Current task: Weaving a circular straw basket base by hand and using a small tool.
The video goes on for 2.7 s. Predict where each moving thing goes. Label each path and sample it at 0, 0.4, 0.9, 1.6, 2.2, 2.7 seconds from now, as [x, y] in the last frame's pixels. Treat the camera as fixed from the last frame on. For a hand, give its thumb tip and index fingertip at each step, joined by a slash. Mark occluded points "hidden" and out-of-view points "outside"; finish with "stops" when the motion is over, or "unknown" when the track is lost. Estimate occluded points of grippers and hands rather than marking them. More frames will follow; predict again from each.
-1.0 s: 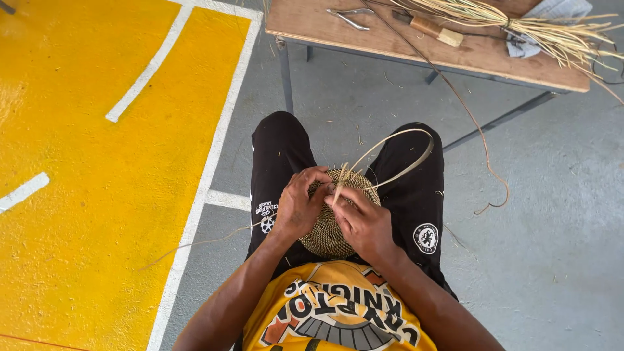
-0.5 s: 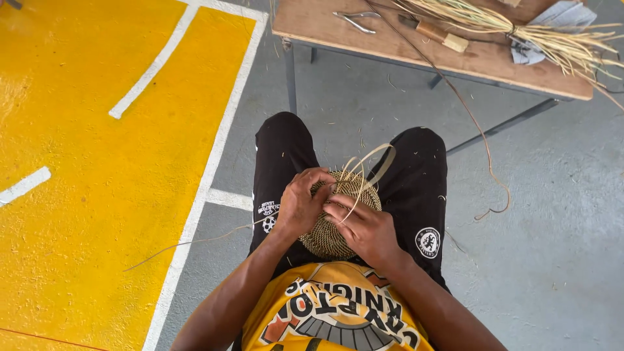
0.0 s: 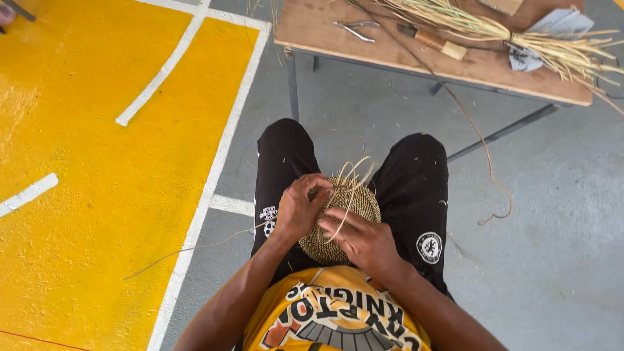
long pale straw weaving strand: [351, 195] [354, 197] [328, 191] [321, 183] [298, 164] [262, 229]
right hand: [326, 235]/[324, 221] [326, 225]/[325, 216] [320, 219]/[325, 209] [319, 234]/[317, 218] [316, 237]/[310, 227] [295, 293]/[282, 279]

